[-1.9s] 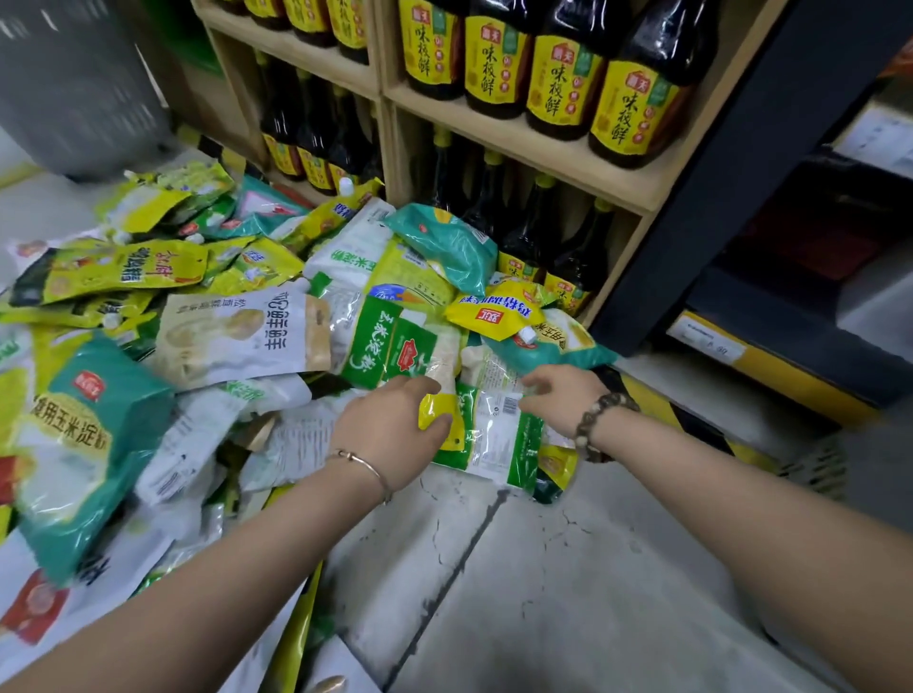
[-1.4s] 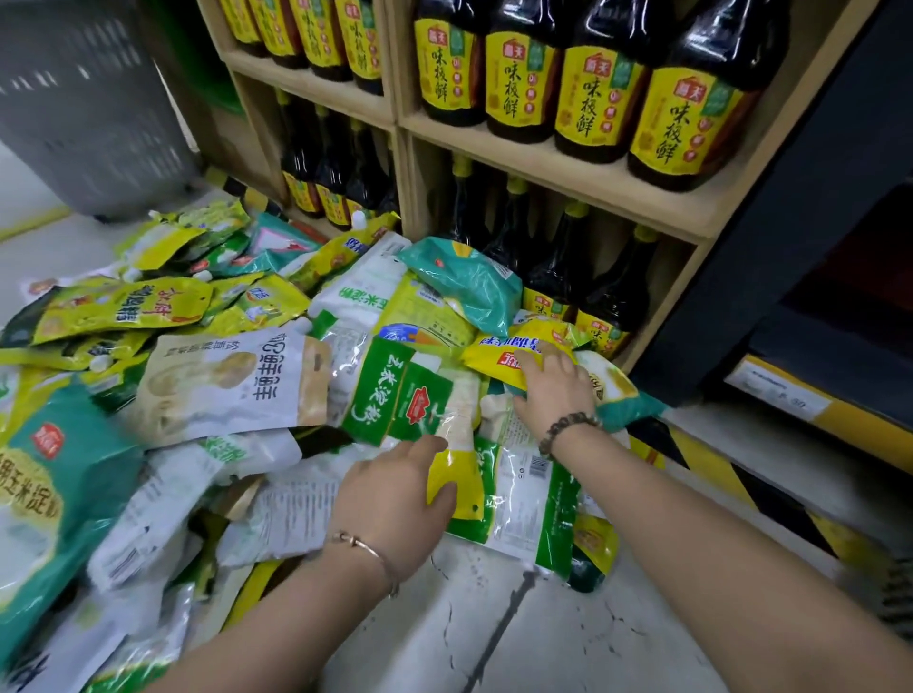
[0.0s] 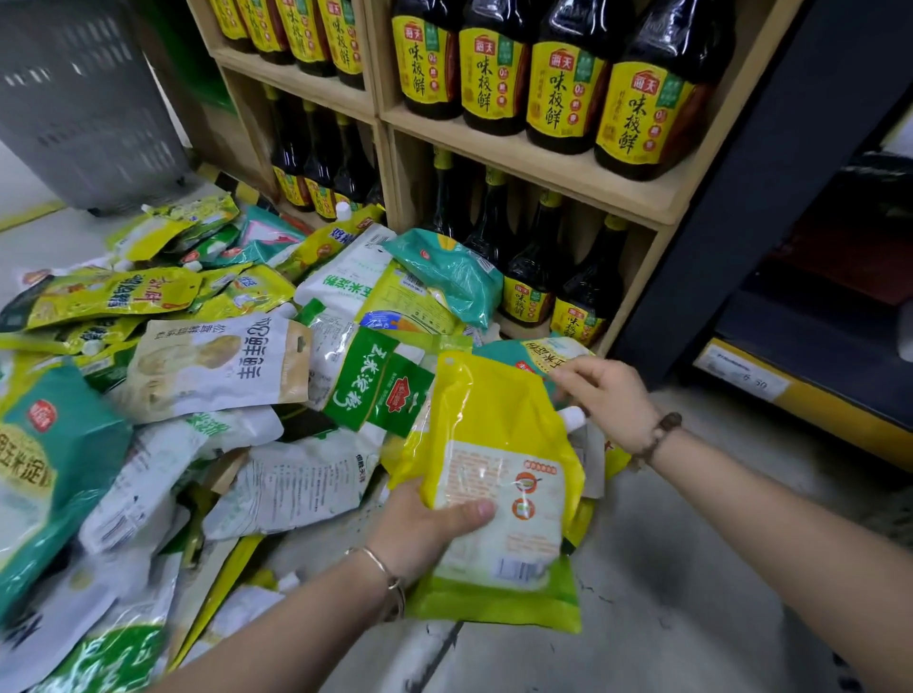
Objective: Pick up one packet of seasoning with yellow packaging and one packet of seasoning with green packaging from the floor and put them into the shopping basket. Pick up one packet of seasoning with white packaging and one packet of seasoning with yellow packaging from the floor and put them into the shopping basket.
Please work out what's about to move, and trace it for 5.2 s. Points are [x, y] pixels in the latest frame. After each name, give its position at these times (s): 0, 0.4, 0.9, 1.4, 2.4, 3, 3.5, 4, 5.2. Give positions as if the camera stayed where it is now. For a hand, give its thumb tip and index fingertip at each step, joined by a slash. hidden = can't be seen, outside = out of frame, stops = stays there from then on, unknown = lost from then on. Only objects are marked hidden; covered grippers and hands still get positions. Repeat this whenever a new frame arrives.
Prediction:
yellow spouted seasoning pouch: [495, 483] [467, 468] [445, 462] [414, 440] hidden hidden outside outside hidden
teal corn starch bag: [542, 360] [547, 366] [528, 344] [598, 316] outside hidden outside outside hidden
left hand: [492, 513]/[487, 490] [473, 490]/[456, 468] [458, 484]/[441, 474] [421, 463]/[421, 460] [615, 244]/[572, 292] outside outside outside [728, 315]/[690, 121]
right hand: [551, 371]/[550, 387] [579, 418]/[558, 359] [559, 378]/[551, 351] [655, 321]/[647, 330] outside unknown

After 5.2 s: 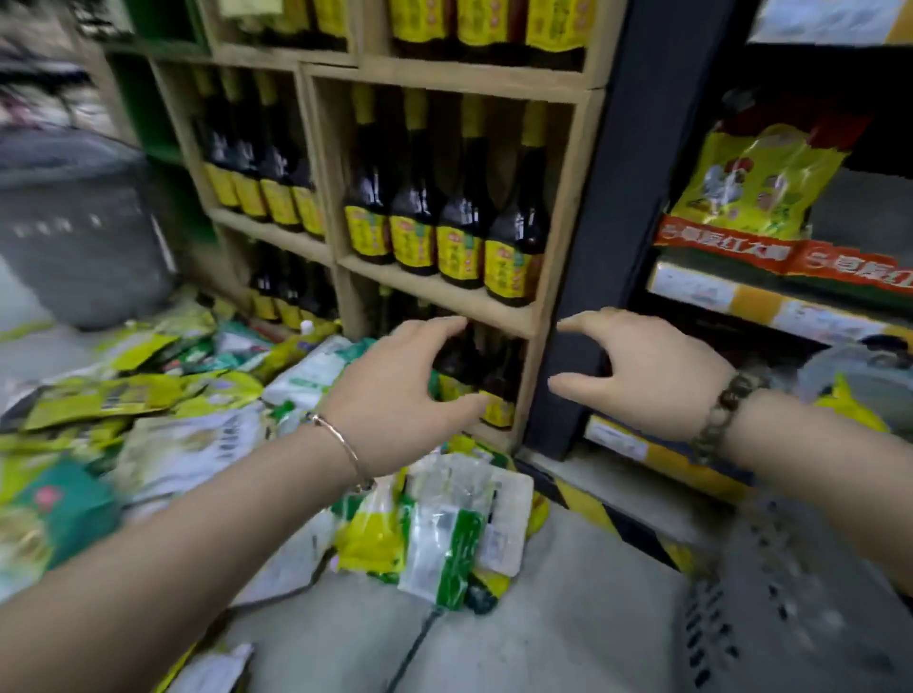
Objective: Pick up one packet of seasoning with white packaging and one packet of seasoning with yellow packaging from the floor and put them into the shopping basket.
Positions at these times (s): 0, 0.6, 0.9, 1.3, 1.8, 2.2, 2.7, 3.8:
white pouch with red label: hidden outside outside outside outside outside outside [381, 410]
yellow-green pouch with blue and orange print: hidden outside outside outside outside outside outside [583, 375]
left hand: [489, 389]/[475, 304] outside/[102, 643] outside outside outside outside outside [386, 395]/[385, 374]
right hand: [538, 373]/[542, 311] [208, 675]/[233, 632] outside outside [248, 683]/[260, 678] outside [233, 676]/[281, 692] [619, 381]/[646, 366]

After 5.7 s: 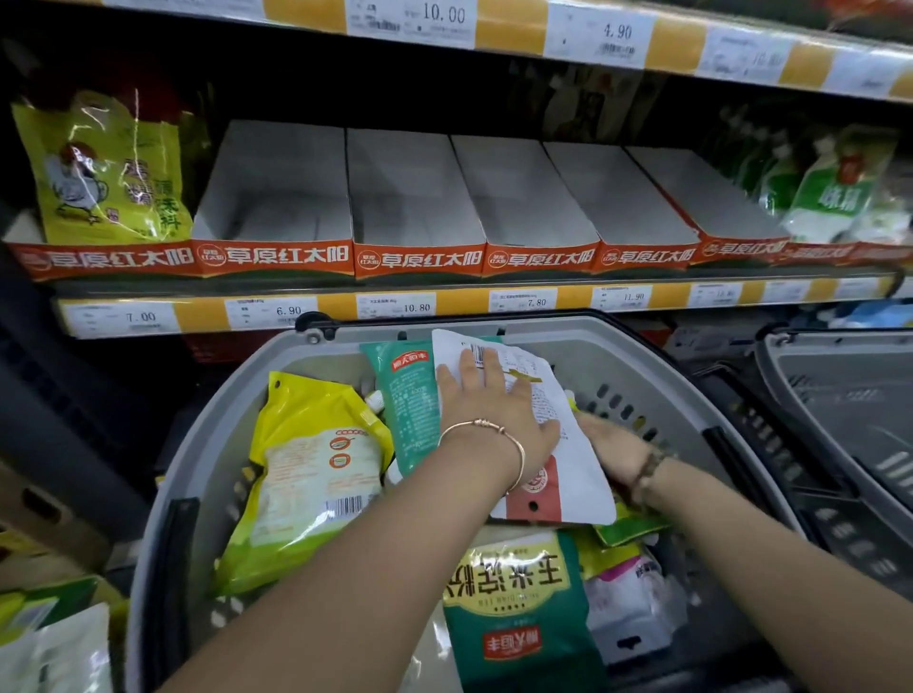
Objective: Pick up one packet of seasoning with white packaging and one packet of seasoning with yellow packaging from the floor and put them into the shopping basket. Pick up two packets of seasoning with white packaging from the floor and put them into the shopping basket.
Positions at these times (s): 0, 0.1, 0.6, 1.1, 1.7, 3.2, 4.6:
teal corn starch bag: [409, 400] [409, 400] [420, 432] [386, 444] [377, 453] hidden hidden
white pouch with red label: [525, 426] [533, 425] [596, 431] [548, 436] [534, 420] hidden hidden
left hand: [549, 411]/[520, 366] [555, 410]/[530, 366] [500, 413]/[476, 378] [469, 441]/[453, 395] [443, 452]/[414, 371] unknown
right hand: [554, 420]/[549, 427] [583, 380]/[551, 408] [625, 400]/[625, 397] [542, 421]/[545, 385] [503, 413]/[504, 369] outside unknown

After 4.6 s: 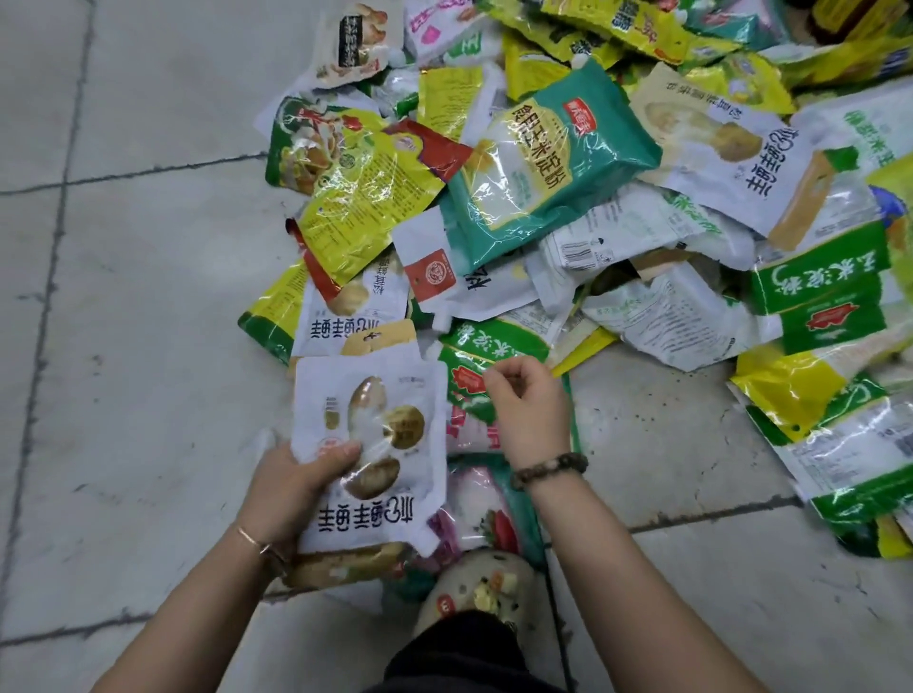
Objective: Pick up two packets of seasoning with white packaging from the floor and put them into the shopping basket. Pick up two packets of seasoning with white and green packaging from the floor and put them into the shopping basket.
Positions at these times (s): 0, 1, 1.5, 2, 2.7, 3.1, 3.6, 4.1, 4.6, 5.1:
white mushroom seasoning pouch: [368, 460] [515, 386] hidden hidden hidden hidden hidden hidden hidden hidden
white mushroom seasoning pouch: [379, 343] [735, 406] hidden hidden hidden hidden hidden hidden hidden hidden
teal and pink sweet potato starch bag: [478, 517] [478, 517] [478, 517] [478, 517] [478, 517] [478, 517] [478, 517] [478, 517] [478, 517] [460, 563]
left hand: [361, 448]/[357, 444] [519, 371]/[507, 351] unknown
right hand: [479, 370]/[483, 371] [738, 403]/[785, 370] unknown

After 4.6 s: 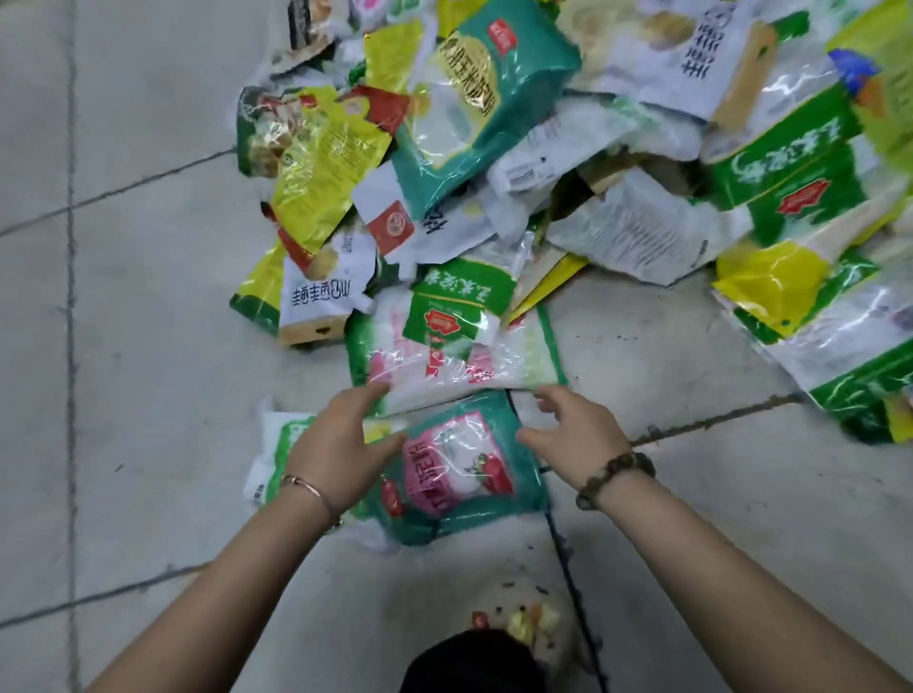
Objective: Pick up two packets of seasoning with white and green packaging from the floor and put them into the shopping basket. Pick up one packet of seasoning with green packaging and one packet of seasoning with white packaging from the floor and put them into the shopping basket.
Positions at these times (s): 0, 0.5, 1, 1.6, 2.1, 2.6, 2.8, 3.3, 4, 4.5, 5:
white corn starch bag with green band: [300, 464] [327, 482] [357, 491] [548, 421] outside hidden hidden hidden hidden hidden hidden
teal and pink sweet potato starch bag: [456, 467] [437, 471] [498, 471] [728, 405] hidden hidden hidden hidden hidden hidden hidden
left hand: [405, 434]/[389, 382] [355, 456]/[342, 409] [362, 446]/[352, 438] [498, 369]/[507, 376] outside unknown
right hand: [513, 428]/[527, 387] [439, 471]/[431, 408] [489, 454]/[504, 452] [755, 395]/[747, 383] unknown

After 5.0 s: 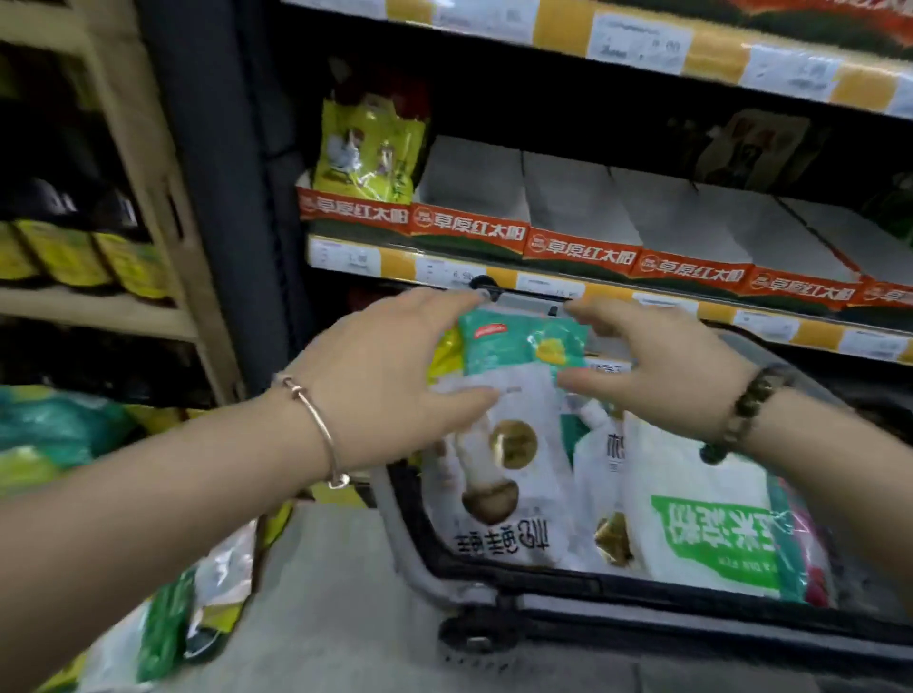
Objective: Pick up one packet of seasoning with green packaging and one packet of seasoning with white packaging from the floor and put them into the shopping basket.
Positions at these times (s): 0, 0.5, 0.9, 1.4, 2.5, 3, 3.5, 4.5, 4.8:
green and clear corn starch packet: [150, 629] [150, 629] [150, 629] [128, 647] outside outside [13, 602] [437, 307] [519, 372]
off-white spouted seasoning pouch: [225, 569] [225, 569] [225, 569] [225, 569] [218, 550] [230, 581] [201, 500] [605, 278] [646, 374]
left hand: [520, 388]/[504, 276] outside [12, 609]/outside [34, 692]/[31, 670] outside outside outside [389, 262]/[385, 219] [497, 344]/[450, 269]
right hand: [547, 375]/[549, 297] [38, 518]/[58, 416] [136, 579]/[162, 529] [114, 611]/[147, 568] [181, 539]/[214, 473] [208, 555]/[224, 542] [212, 477]/[208, 466] [613, 218]/[619, 222] [655, 339]/[690, 310]

